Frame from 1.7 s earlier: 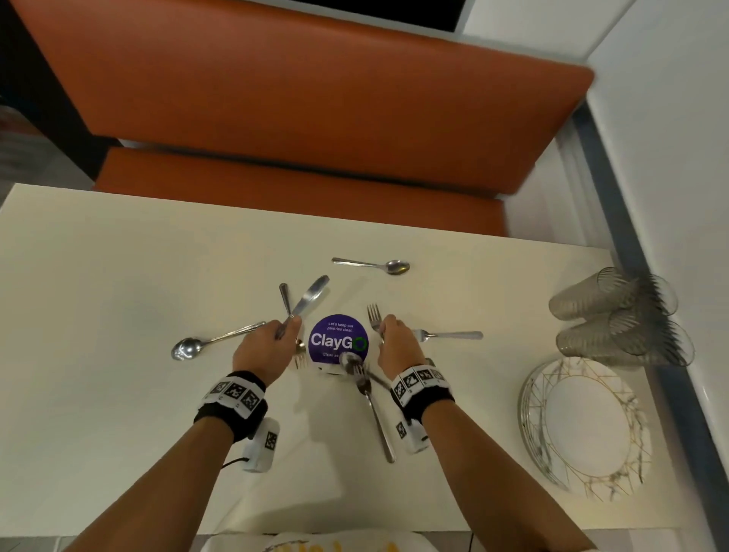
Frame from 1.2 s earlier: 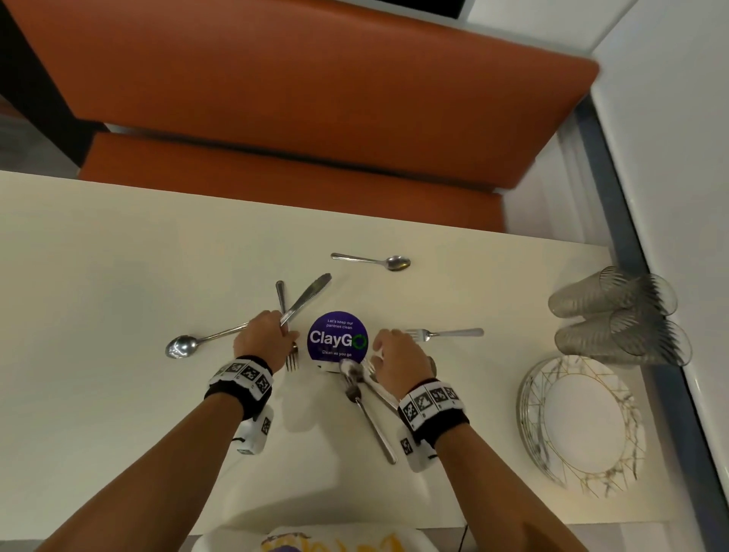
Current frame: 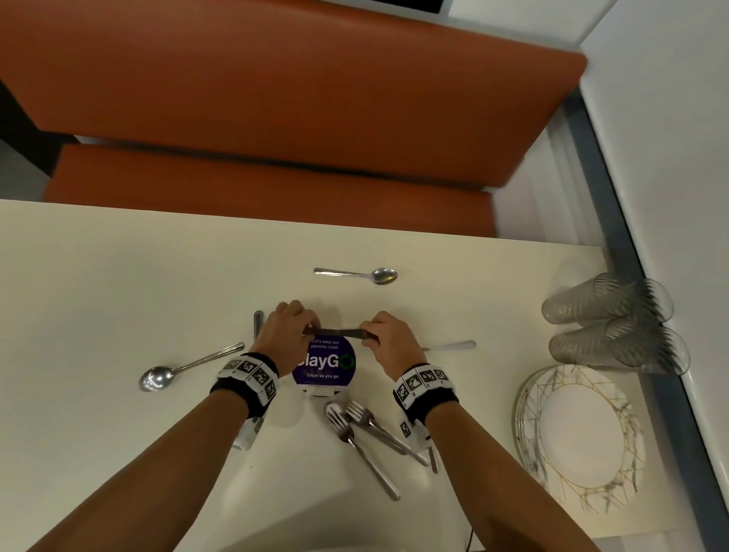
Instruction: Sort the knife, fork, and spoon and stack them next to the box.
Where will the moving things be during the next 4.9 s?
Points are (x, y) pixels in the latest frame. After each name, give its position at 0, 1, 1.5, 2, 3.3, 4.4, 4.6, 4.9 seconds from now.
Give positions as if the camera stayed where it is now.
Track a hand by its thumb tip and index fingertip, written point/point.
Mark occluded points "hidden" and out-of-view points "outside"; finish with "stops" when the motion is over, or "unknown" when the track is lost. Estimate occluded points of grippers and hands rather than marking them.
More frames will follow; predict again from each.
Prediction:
steel spoon: (357, 274) (354, 275) (317, 297) (186, 365) (166, 372) hidden hidden hidden
steel spoon: (191, 365) (191, 365) (191, 365) (191, 365) (197, 345) (330, 384) (346, 386) (359, 372)
steel spoon: (432, 453) (432, 453) (432, 453) (432, 453) (432, 453) (432, 424) (437, 433) (443, 431)
left hand: (311, 334)/(317, 327) (282, 330)/(286, 319) (277, 322)/(276, 300) (183, 375)/(206, 379) (161, 390)/(182, 396) (322, 417)/(339, 434) (345, 415)/(362, 433) (369, 405)/(385, 419)
right hand: (364, 338)/(361, 331) (386, 274)/(396, 276) (351, 274)/(348, 271) (210, 340)/(208, 338) (180, 346)/(191, 340) (429, 391)/(431, 378) (425, 402)/(428, 390) (431, 387)/(433, 381)

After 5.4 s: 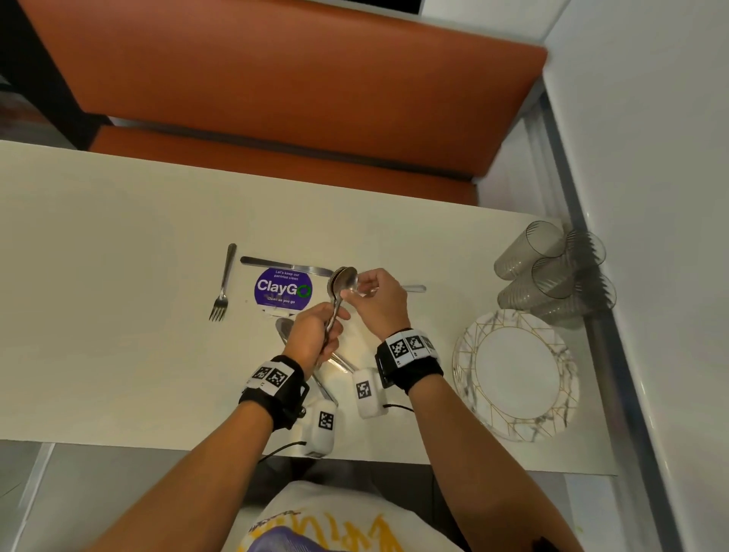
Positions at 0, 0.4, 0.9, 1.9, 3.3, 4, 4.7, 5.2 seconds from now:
steel spoon: (336, 305) (311, 324) (231, 330) (244, 334) (260, 308) hidden hidden hidden
steel spoon: (286, 329) (286, 329) (286, 329) (307, 334) (278, 302) (251, 332) (264, 288) (296, 283)
steel fork: (343, 362) (343, 362) (343, 362) (327, 330) (345, 335) stops
left hand: (327, 312)/(346, 319) (317, 328)/(317, 342) (240, 345)/(242, 348) (250, 343)/(253, 351) (265, 322)/(277, 333) (259, 323)/(272, 335) (248, 312)/(253, 310) (257, 280)/(266, 277)
right hand: (344, 291)/(357, 280) (325, 286)/(325, 283) (312, 342)/(317, 329) (331, 339)/(333, 335) (286, 304)/(286, 307) (272, 296)/(278, 294) (296, 256)/(288, 260) (333, 279)/(329, 278)

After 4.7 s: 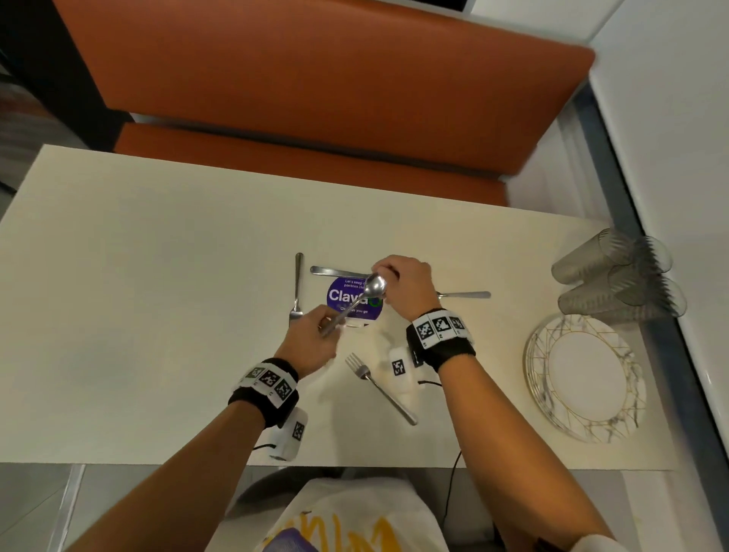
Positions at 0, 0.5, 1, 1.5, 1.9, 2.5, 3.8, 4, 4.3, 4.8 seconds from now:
steel spoon: (353, 304) (368, 291) (366, 296) (359, 298) (373, 296) stops
steel fork: (441, 349) (441, 349) (441, 349) (441, 349) (441, 349) hidden (449, 314) (444, 314) (432, 330) (422, 304)
steel fork: (382, 389) (382, 389) (382, 389) (382, 389) (349, 367) (366, 336) (429, 316) (437, 308) hidden hidden
left hand: (337, 328)/(341, 326) (329, 292)/(338, 289) (327, 297)/(333, 291) (327, 299)/(329, 288) (312, 333)/(324, 330) (360, 338)/(373, 350) (422, 319)/(428, 330) (424, 314)/(440, 326) (422, 317)/(439, 325) (407, 317)/(419, 333)
right hand: (383, 270)/(373, 274) (404, 288)/(399, 288) (404, 296)/(398, 302) (385, 305)/(378, 304) (351, 371)/(349, 361) (398, 301)/(400, 300) (451, 294)/(451, 294) (444, 298)/(444, 295) (440, 295)/(433, 284) (442, 275)/(434, 276)

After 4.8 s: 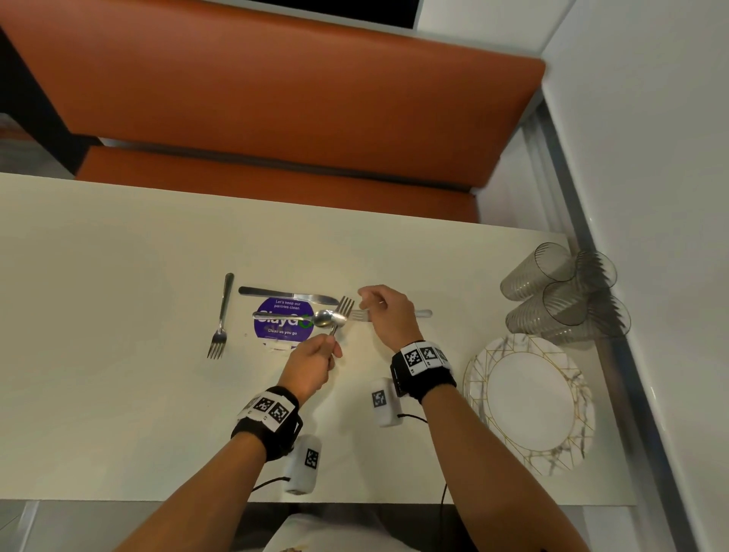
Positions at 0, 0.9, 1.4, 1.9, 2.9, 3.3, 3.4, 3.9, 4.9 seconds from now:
steel fork: (335, 327) (326, 303) (259, 328) hidden hidden hidden hidden hidden hidden
steel fork: (393, 314) (344, 307) (280, 314) (209, 306) (210, 303) (236, 301) (249, 301) hidden hidden
steel fork: (222, 316) (222, 316) (222, 316) (222, 316) (235, 327) (261, 309) (271, 305) (293, 321) (295, 339)
left hand: (328, 339)/(339, 357) (327, 313)/(336, 324) (267, 318)/(289, 326) (190, 318)/(203, 328) (186, 311)/(192, 326) (216, 314)/(225, 326) (230, 313)/(240, 327) (273, 315)/(283, 333) (255, 345)/(259, 333)
right hand: (366, 295)/(360, 296) (341, 303)/(345, 302) (290, 288)/(288, 283) (202, 287)/(211, 275) (227, 322)/(227, 317) (259, 280)/(266, 279) (258, 278)/(267, 277) (284, 293)/(300, 265) (324, 337)/(322, 337)

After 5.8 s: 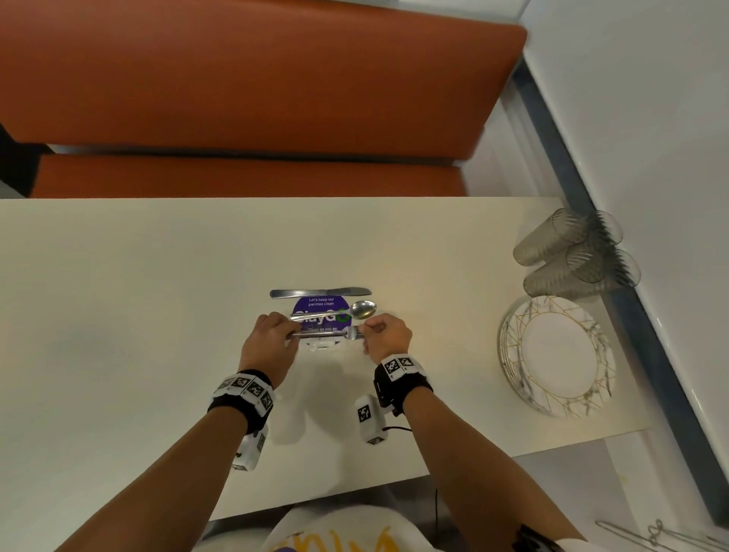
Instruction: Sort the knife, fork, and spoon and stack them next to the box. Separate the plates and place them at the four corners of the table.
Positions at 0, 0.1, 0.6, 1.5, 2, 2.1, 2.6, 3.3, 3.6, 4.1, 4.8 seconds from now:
white plate with marbled gold rim: (558, 355) (558, 355) (558, 355) (561, 351) (539, 352) (528, 350) (424, 323) (365, 299) (396, 277) (444, 255) (418, 246)
white plate with marbled gold rim: hidden hidden hidden hidden hidden hidden hidden hidden (360, 315) (343, 288) (305, 268)
left hand: (295, 341)/(296, 333) (291, 342)/(294, 332) (317, 333)/(322, 322) (526, 338)/(505, 310) (508, 339)/(486, 320) (498, 335)/(476, 320) (372, 304)/(368, 309) (303, 283)/(302, 276) (315, 269)/(303, 271) (290, 283)/(270, 286) (248, 275)/(239, 276)
right hand: (362, 331)/(365, 328) (357, 331)/(362, 329) (399, 336)/(391, 330) (609, 356)/(607, 343) (581, 351)/(589, 349) (572, 346)/(582, 345) (473, 318)/(491, 305) (411, 276)/(435, 259) (436, 253)/(452, 239) (492, 258)/(493, 258) (452, 262)/(471, 260)

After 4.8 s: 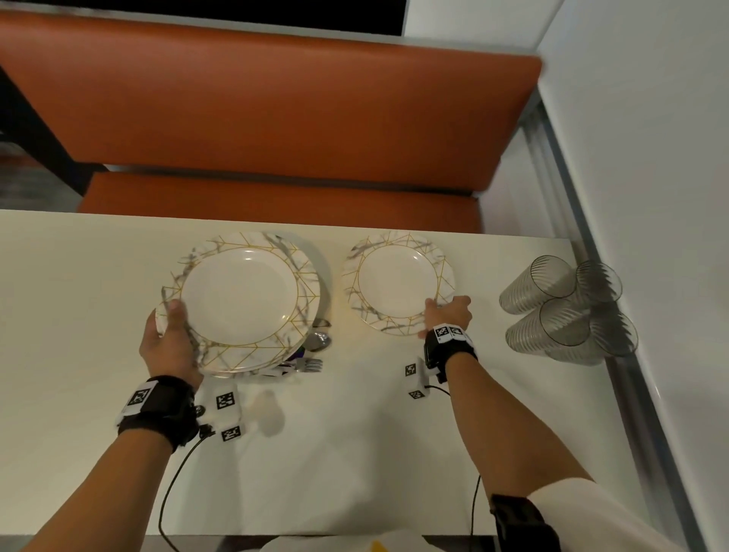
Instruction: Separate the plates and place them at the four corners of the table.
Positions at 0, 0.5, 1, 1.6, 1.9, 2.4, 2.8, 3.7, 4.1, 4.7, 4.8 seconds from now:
white plate with marbled gold rim: (240, 298) (255, 314) (294, 353) (388, 452) (386, 453) (344, 457) stops
white plate with marbled gold rim: hidden hidden (247, 372) (217, 378) (212, 384) (221, 400) (236, 364) (189, 275) (180, 269) (156, 274) (156, 274)
white plate with marbled gold rim: hidden hidden hidden hidden hidden hidden (161, 398) (114, 396) (114, 395) (121, 410) (127, 416)
left hand: (178, 300)/(179, 299) (195, 310)/(198, 308) (214, 336)/(222, 333) (146, 366)/(163, 361) (137, 370)/(157, 364) (159, 372)/(167, 373) (115, 357)/(143, 360) (29, 405)/(49, 406) (34, 402)/(47, 401) (43, 409)/(60, 402) (53, 424)/(59, 407)
right hand: (426, 303)/(448, 303) (428, 302)/(450, 295) (347, 338)/(377, 317) (431, 488)/(458, 497) (419, 489)/(448, 504) (338, 430)/(347, 422) (287, 358)/(315, 335) (237, 278)/(251, 275) (230, 272)/(245, 269) (175, 342)/(176, 326) (192, 357)/(186, 343)

